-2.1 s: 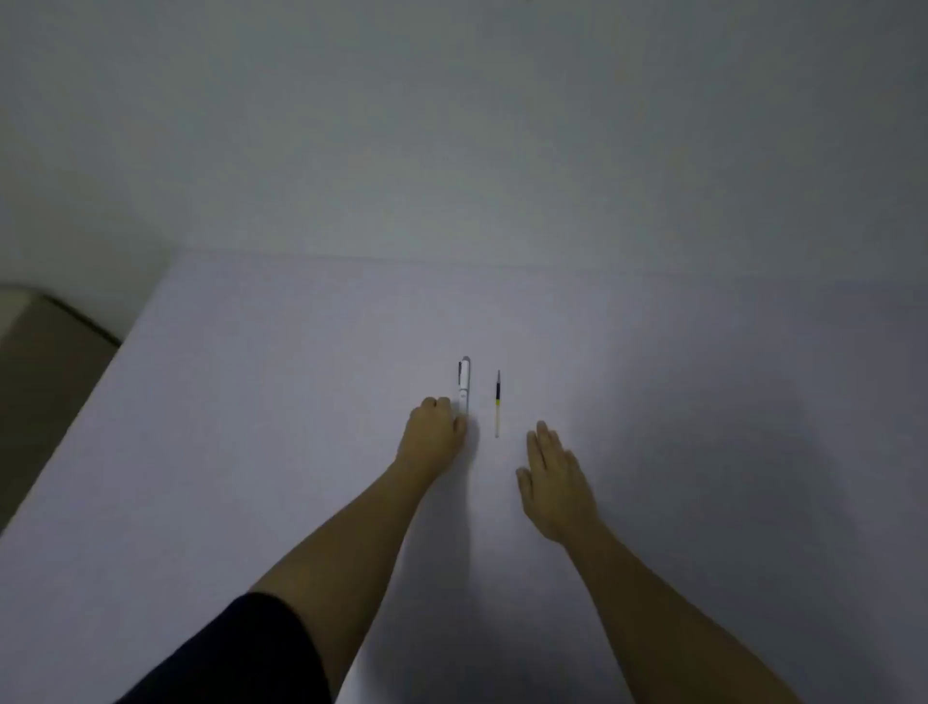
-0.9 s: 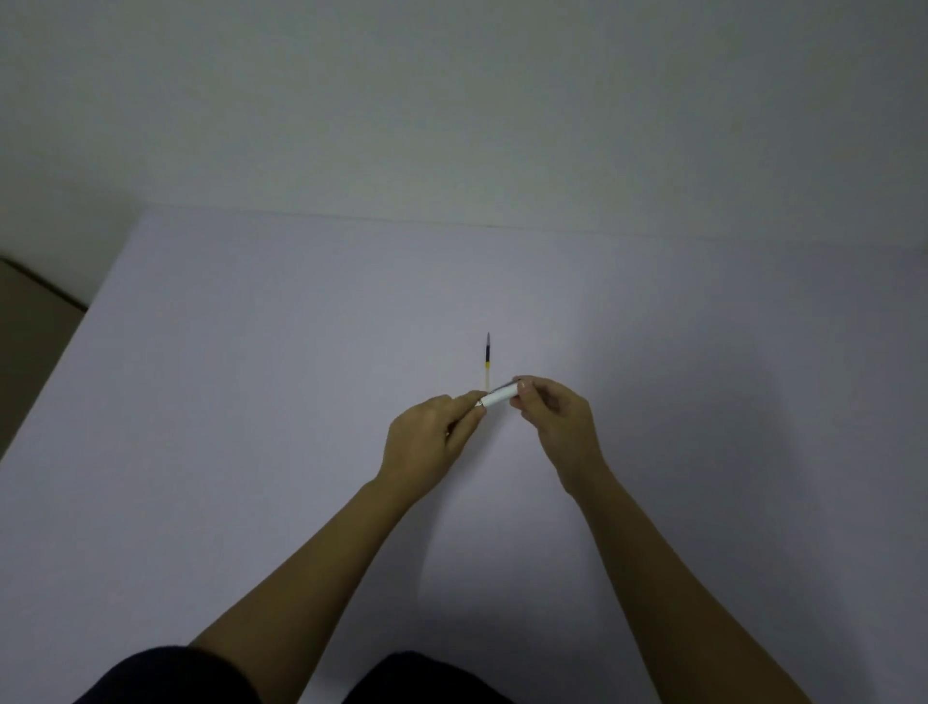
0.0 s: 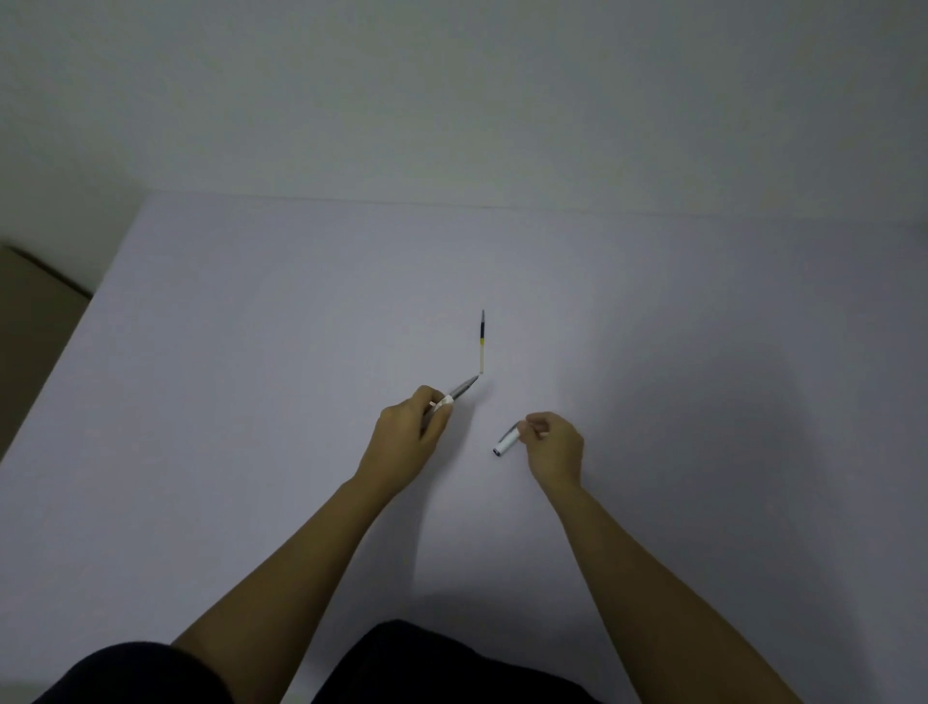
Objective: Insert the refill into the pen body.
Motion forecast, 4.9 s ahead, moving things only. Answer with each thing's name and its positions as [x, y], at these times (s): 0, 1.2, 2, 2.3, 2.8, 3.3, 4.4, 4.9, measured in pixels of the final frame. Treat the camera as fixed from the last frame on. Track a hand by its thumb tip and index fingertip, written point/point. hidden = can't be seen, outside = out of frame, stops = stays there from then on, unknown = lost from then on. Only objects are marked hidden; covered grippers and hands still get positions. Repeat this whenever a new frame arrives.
white pen barrel: [434, 409] [465, 404] [464, 394] [449, 386] [450, 388] [454, 387] stops
silver pen tip section: [464, 386] [507, 403] [512, 394] [497, 377] [492, 379] [498, 373] [496, 360] [508, 339]
left hand: [447, 403]/[443, 408] [475, 404]/[477, 405] [472, 396]/[482, 391] [458, 387]/[470, 383] [461, 389]/[469, 394] [465, 387]/[473, 391] [466, 384]/[477, 390] [461, 392]/[468, 396]
right hand: [525, 423]/[530, 422] [502, 393]/[500, 406] [505, 373]/[504, 390] [495, 380]/[489, 361] [491, 373]/[491, 375] [496, 372]/[495, 352] [495, 349]/[491, 328] [512, 333]/[529, 286]

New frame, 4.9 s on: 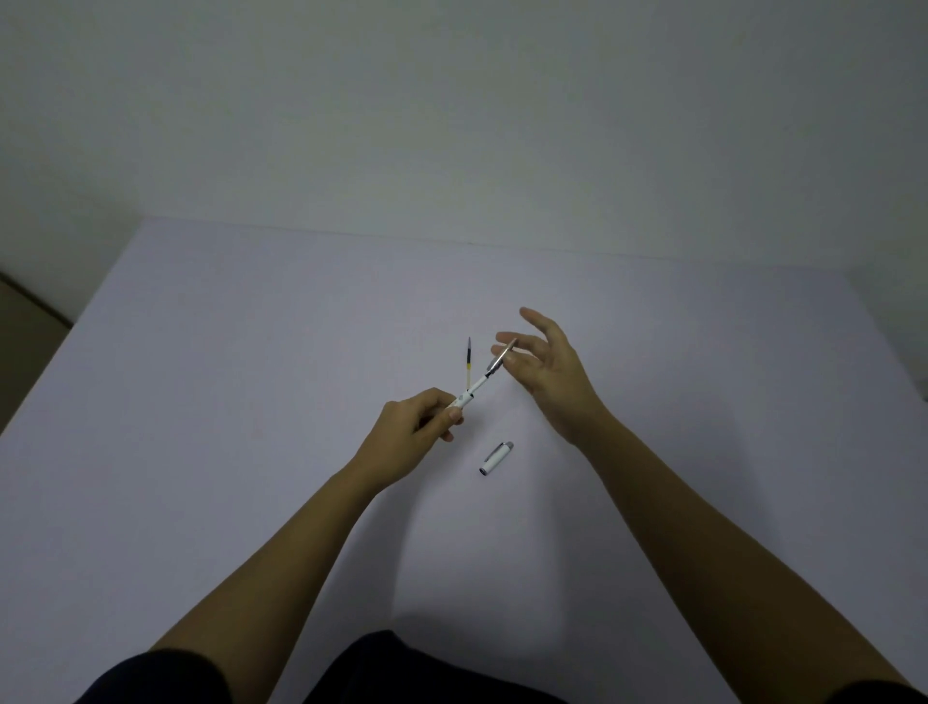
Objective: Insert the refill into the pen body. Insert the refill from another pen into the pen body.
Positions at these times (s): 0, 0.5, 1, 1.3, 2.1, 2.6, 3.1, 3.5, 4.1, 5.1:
white pen barrel: [454, 406] [434, 400] [423, 397] [435, 385] [421, 379] [433, 354] [425, 348] [437, 359] [451, 373] [444, 384]
silver pen tip section: [500, 359] [490, 397] [487, 438] stops
white refill with black tip: [478, 383] [451, 374] [440, 369] [451, 359] [478, 361] [490, 367] stops
clear refill with black and yellow bands: [468, 367] [468, 367] [468, 367] [468, 367] [468, 367] [468, 367] [466, 359] [476, 313] [490, 319] [475, 361]
left hand: [454, 409]/[460, 413] [435, 401]/[441, 405] [424, 399]/[431, 406] [437, 385]/[442, 393] [424, 379]/[427, 387] [433, 357]/[435, 365] [426, 348]/[429, 356] [439, 361]/[441, 367] [450, 375]/[453, 381] [447, 387]/[446, 386]
right hand: [502, 354]/[518, 312] [498, 392]/[494, 386] [490, 418]/[500, 422] [476, 372]/[469, 376] [477, 336]/[484, 341] [487, 337]/[495, 342] [467, 341]/[472, 334] [488, 301]/[489, 297] [505, 300]/[508, 292] [493, 337]/[485, 348]

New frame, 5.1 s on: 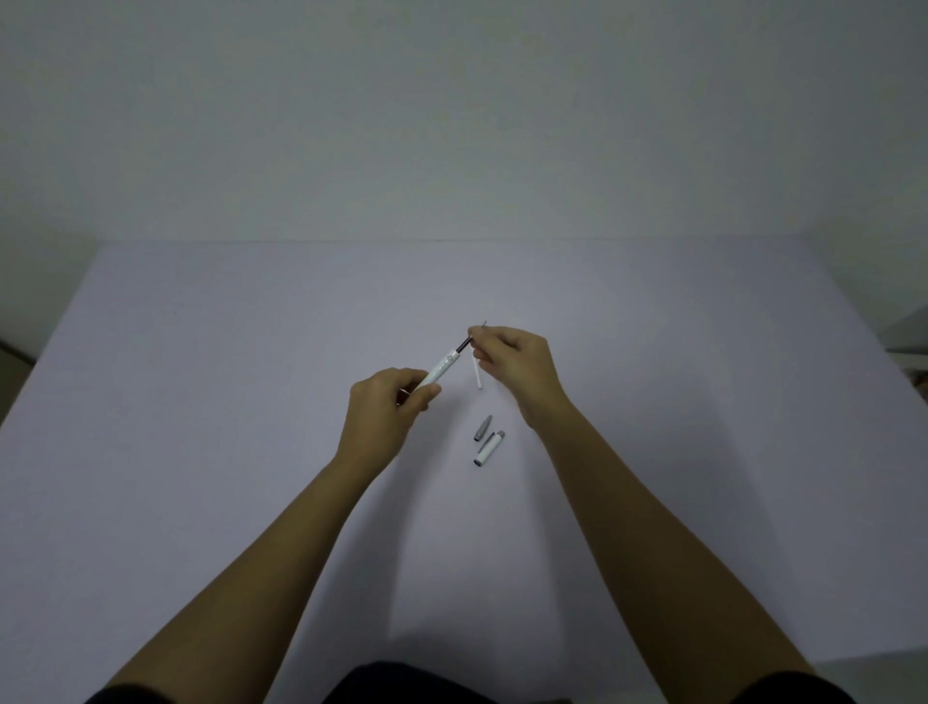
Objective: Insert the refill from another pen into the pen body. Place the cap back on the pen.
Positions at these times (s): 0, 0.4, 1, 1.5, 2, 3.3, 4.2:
white pen barrel: [429, 379] [419, 368] [387, 374] [398, 376] [387, 404] [412, 395] [396, 396]
silver pen tip section: [483, 428] [483, 428] [478, 428] [471, 402] [477, 374] [464, 373] [445, 376]
clear refill with black and yellow bands: [457, 351] [439, 334] [398, 335] [408, 338] [411, 376] hidden hidden
left hand: [432, 381]/[431, 380] [420, 372]/[421, 368] [389, 378]/[391, 378] [398, 381]/[400, 379] [386, 407]/[389, 407] [410, 402]/[419, 394] [390, 401]/[401, 403]
right hand: [472, 326]/[467, 339] [481, 396]/[490, 385] [475, 411]/[484, 403] [478, 414]/[485, 403] [486, 377]/[491, 375] [477, 376]/[470, 370] [454, 371]/[451, 373]

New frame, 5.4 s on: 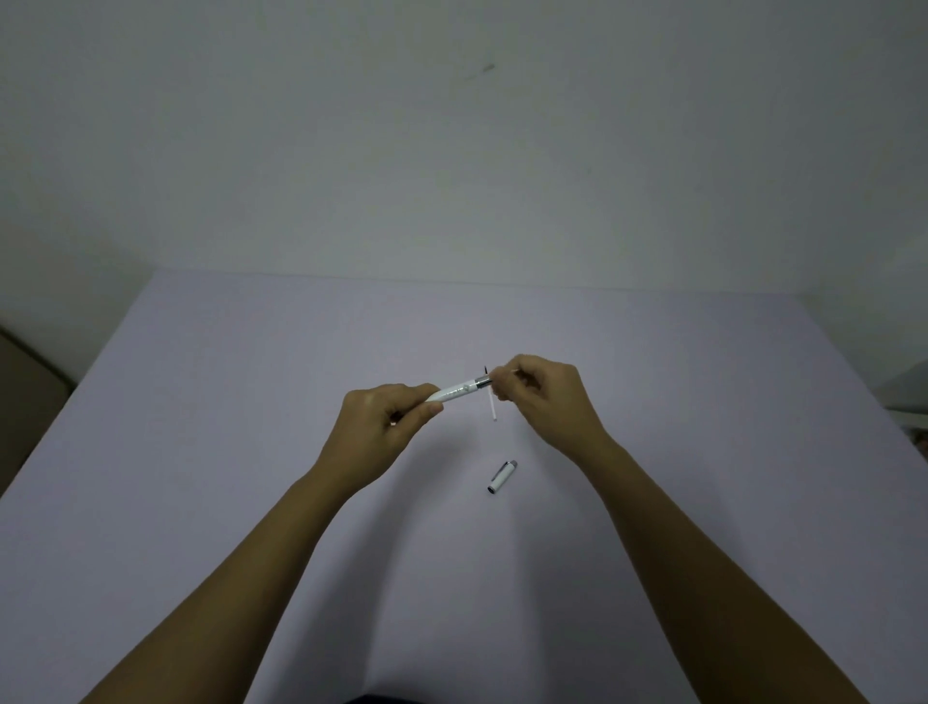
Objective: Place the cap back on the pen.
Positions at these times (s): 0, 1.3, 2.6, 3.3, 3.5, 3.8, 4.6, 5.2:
white pen barrel: [441, 396] [442, 404] [434, 397] [418, 401] [420, 402] [420, 400] [431, 404] [439, 404]
white pen cap with clip: [502, 476] [502, 476] [502, 476] [502, 476] [501, 473] [497, 403] [490, 367] [485, 372]
silver pen tip section: [487, 380] [494, 385] [480, 379] [463, 372] [465, 375] [465, 374] [469, 381] hidden
left hand: [433, 400]/[442, 394] [438, 411]/[446, 403] [430, 405]/[436, 392] [413, 406]/[421, 399] [416, 409]/[424, 401] [415, 406]/[424, 402] [426, 409]/[434, 410] [433, 412]/[439, 406]
right hand: [489, 373]/[488, 372] [489, 393]/[487, 384] [481, 373]/[480, 371] [501, 466]/[518, 454] [503, 463]/[512, 456] [504, 387]/[511, 382] [500, 353]/[507, 346] [494, 357]/[503, 351]

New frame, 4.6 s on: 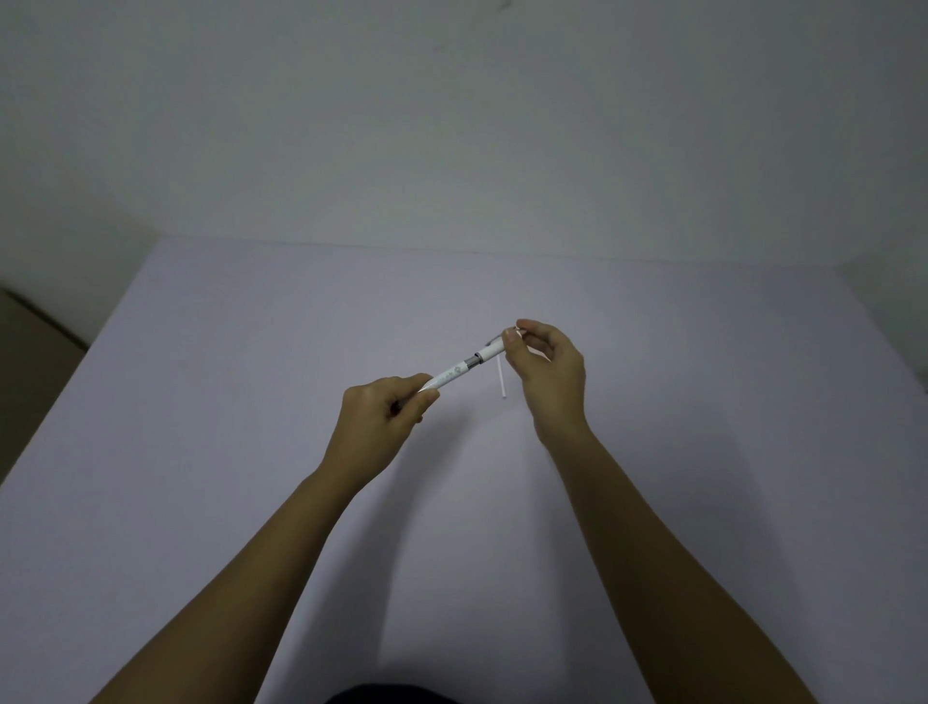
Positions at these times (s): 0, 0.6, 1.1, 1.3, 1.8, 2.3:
white pen barrel: [434, 383] [442, 384] [454, 389] [459, 377] [464, 388] [462, 388]
white pen cap with clip: [496, 345] [491, 351] [473, 354] [475, 343] [463, 348] [460, 351]
left hand: [428, 389]/[437, 389] [435, 392]/[442, 385] [461, 387]/[455, 362] [461, 375]/[460, 366] [460, 370]/[458, 386] [465, 370]/[454, 384]
right hand: [508, 330]/[516, 323] [502, 334]/[511, 328] [480, 332]/[483, 324] [479, 321]/[481, 309] [515, 406]/[529, 384] [511, 413]/[527, 385]

